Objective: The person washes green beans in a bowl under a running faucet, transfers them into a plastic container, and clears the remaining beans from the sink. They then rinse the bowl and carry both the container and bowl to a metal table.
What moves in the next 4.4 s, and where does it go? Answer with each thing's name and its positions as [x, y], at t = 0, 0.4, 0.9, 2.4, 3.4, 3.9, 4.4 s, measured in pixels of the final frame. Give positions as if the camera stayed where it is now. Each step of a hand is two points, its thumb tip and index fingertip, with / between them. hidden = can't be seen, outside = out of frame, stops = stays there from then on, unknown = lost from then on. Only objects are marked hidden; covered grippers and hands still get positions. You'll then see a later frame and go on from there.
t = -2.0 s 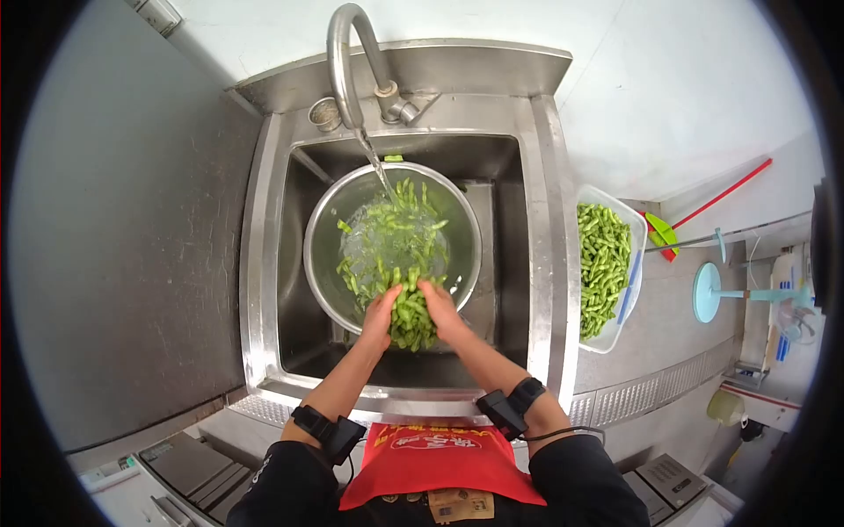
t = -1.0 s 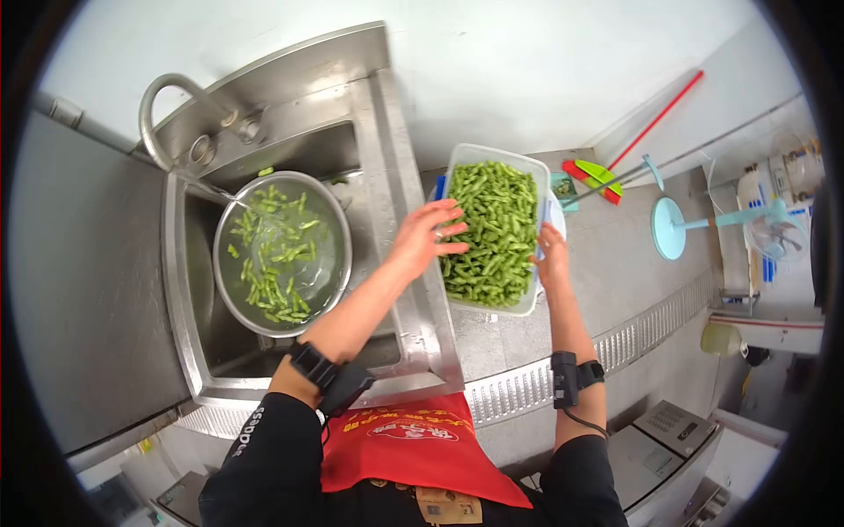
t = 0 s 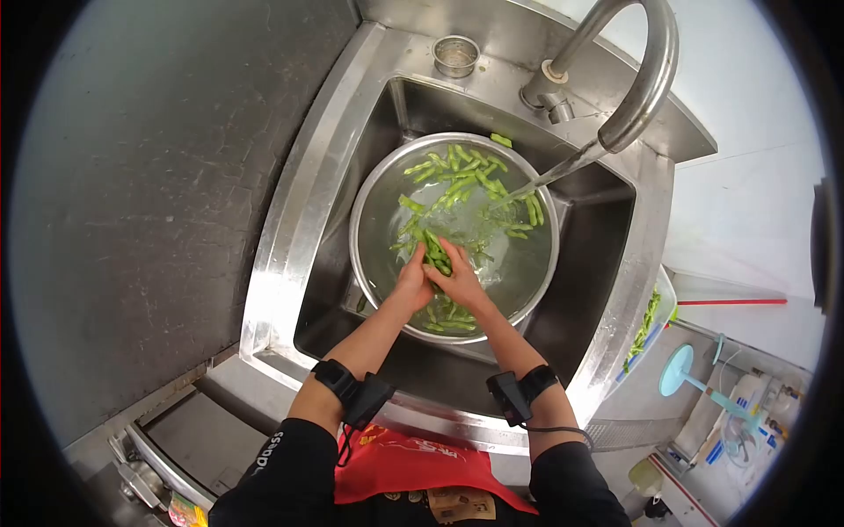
handful of green beans: [437, 256] [487, 265] [670, 332] hidden hidden hidden hidden
handful of green beans: hidden hidden hidden hidden [484, 305] [657, 356] hidden
left hand: [418, 241]/[437, 240] [439, 248]/[429, 244] [492, 300]/[466, 270] [448, 210]/[452, 203] [427, 244]/[411, 220] [445, 277]/[431, 263] [517, 324]/[501, 298]
right hand: [426, 271]/[440, 240] [476, 277]/[483, 251] [670, 333]/[677, 313] [488, 227]/[485, 219] [493, 282]/[486, 268] [675, 342]/[668, 337] [663, 352]/[666, 344]

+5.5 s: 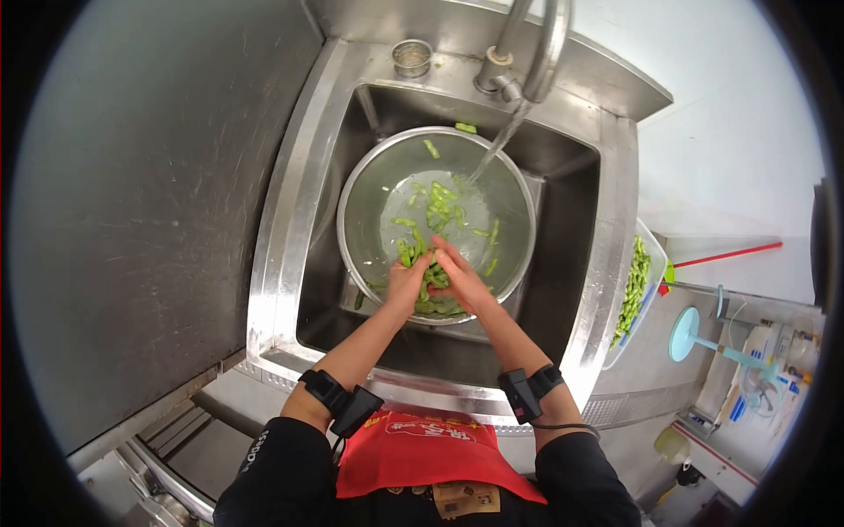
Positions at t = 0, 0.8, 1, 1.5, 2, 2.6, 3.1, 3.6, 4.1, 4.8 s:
handful of green beans: [430, 270] [666, 306] hidden hidden hidden hidden hidden hidden hidden hidden
handful of green beans: hidden hidden hidden hidden hidden hidden [424, 294] [435, 287] [461, 279] [628, 280]
left hand: [429, 255]/[429, 252] [691, 312]/[678, 287] [682, 288]/[672, 263] [431, 282]/[402, 266] [421, 271]/[397, 251] [428, 256]/[431, 244] [393, 265]/[393, 255] [430, 269]/[429, 263] [438, 254]/[442, 240] [463, 286]/[437, 255]
right hand: [442, 251]/[433, 244] [678, 300]/[667, 286] [675, 310]/[665, 300] [614, 314]/[636, 318] [640, 283]/[653, 287] [530, 270]/[531, 248] [451, 267]/[447, 271] [444, 270]/[440, 266] [458, 263]/[458, 247] [636, 271]/[638, 255]

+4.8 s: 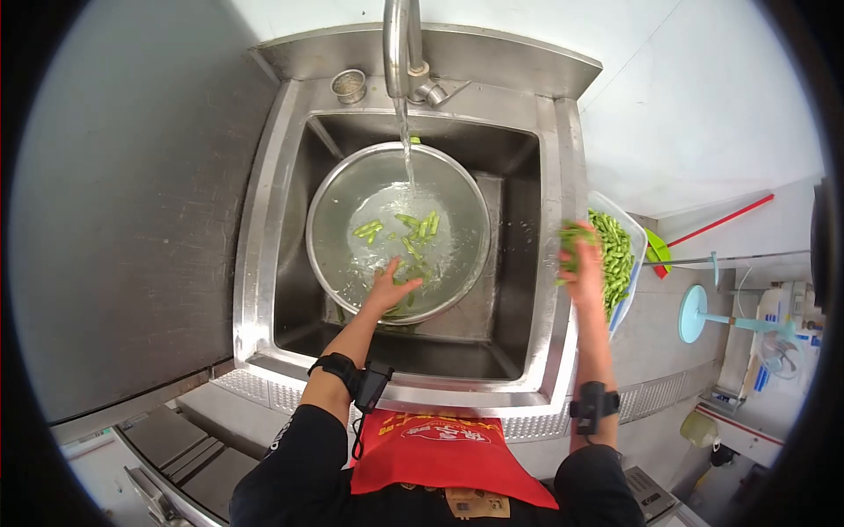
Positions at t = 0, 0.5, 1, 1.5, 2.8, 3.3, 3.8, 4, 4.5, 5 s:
handful of green beans: hidden hidden hidden hidden hidden [379, 251] [451, 230] [590, 229] hidden hidden
handful of green beans: hidden hidden hidden hidden hidden hidden hidden hidden [373, 259] [356, 264]
left hand: [420, 284]/[397, 259] [441, 290]/[433, 283] [356, 237]/[356, 232] [361, 230]/[383, 232] [453, 295]/[448, 287] [364, 238]/[377, 238] [398, 281]/[380, 254] [431, 287]/[417, 265] [376, 262]/[376, 249] [363, 258]/[366, 255]
right hand: [577, 239]/[579, 223] [627, 264]/[629, 257] [397, 219]/[405, 200] [381, 242]/[387, 235] [519, 217]/[515, 209] [375, 235]/[379, 230] [447, 236]/[444, 224] [583, 223]/[586, 210] [502, 242]/[500, 218] [418, 222]/[420, 205]

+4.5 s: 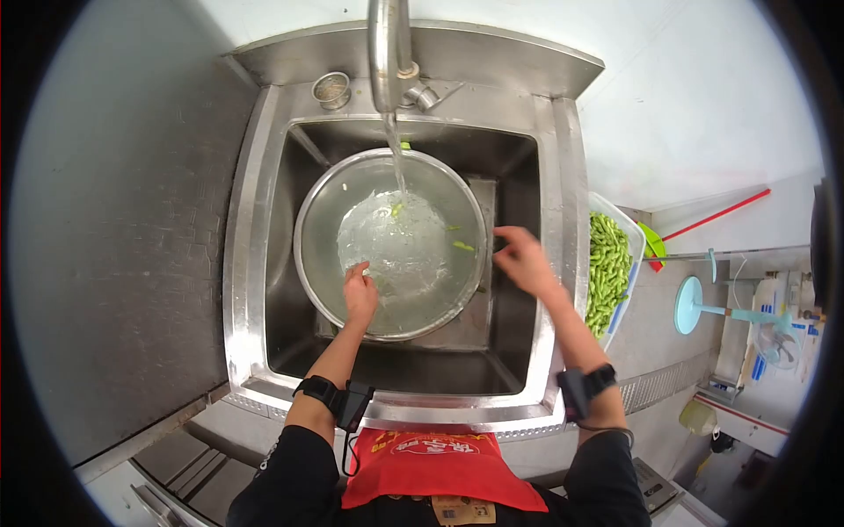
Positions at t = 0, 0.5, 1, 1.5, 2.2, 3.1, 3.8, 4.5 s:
handful of green beans: [365, 274] [347, 281] [353, 274] [515, 225] hidden hidden hidden hidden
left hand: [368, 277]/[368, 264] [355, 275]/[358, 270] [340, 263]/[348, 257] [378, 260]/[374, 237] [383, 172]/[400, 150] [379, 275]/[373, 248] [345, 266]/[317, 246] [361, 228]/[360, 212]
right hand: [502, 257]/[499, 231] [411, 234]/[412, 215] [353, 252]/[347, 254] [503, 221]/[497, 231] [608, 256]/[611, 242] [415, 274]/[412, 256] [398, 246]/[397, 221] [421, 225]/[412, 204]

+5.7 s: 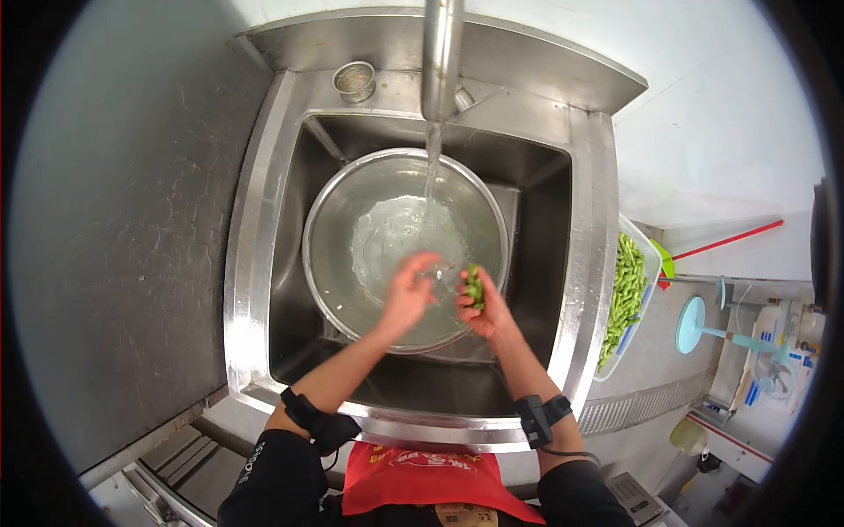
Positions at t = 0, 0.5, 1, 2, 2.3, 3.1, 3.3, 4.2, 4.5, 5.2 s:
handful of green beans: hidden hidden hidden [351, 359] hidden hidden hidden [453, 368] [612, 338] hidden
left hand: [429, 281]/[438, 257] [451, 260]/[452, 223] [423, 276]/[425, 256] [353, 363]/[354, 362] [328, 339]/[333, 333] [379, 336]/[381, 325] [394, 343]/[398, 334] [455, 365]/[461, 356] [612, 337]/[610, 321] [366, 317]/[346, 310]
right hand: [482, 268]/[466, 274] [653, 294]/[653, 284] [655, 329]/[654, 323] [502, 315]/[507, 303] [487, 322]/[496, 301] [430, 341]/[425, 330] [416, 354]/[411, 347] [461, 380]/[451, 356] [610, 354]/[606, 324] [640, 344]/[632, 314]

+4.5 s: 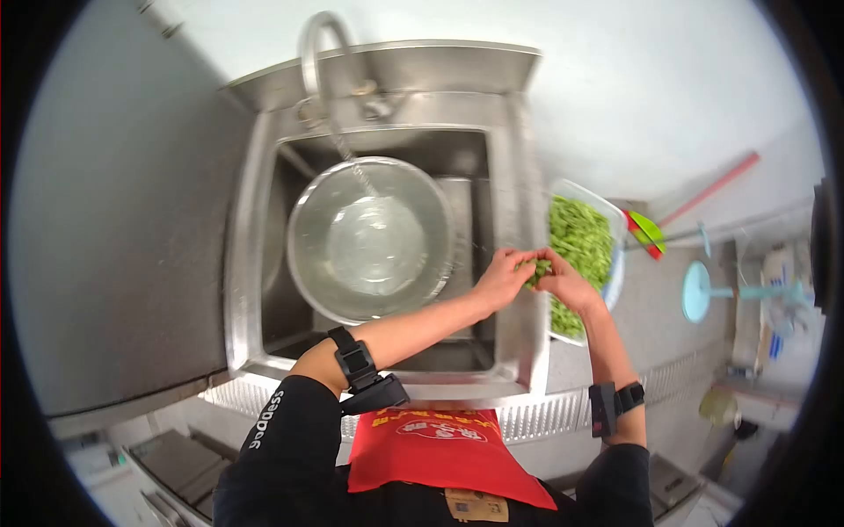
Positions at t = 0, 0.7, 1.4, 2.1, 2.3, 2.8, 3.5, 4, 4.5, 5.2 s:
large stainless steel bowl: [371, 241] [371, 241] [372, 242] [364, 275] [365, 273] [363, 265] [323, 254] [261, 256] [194, 304] [200, 372]
left hand: [532, 266]/[533, 255] [336, 293]/[322, 291] [324, 302]/[317, 301] [303, 319]/[299, 316] [301, 314]/[298, 310] [297, 271]/[294, 268] [311, 206]/[307, 214] [209, 251]/[212, 243] [137, 394]/[129, 377] [175, 486]/[162, 475]
right hand: [539, 285]/[532, 260] [561, 266]/[549, 242] [440, 274]/[457, 263] [435, 320]/[442, 310] [434, 315]/[441, 306] [436, 305]/[443, 300] [386, 332]/[386, 336] [347, 328]/[341, 338] [399, 261]/[406, 258] [302, 149]/[301, 131]

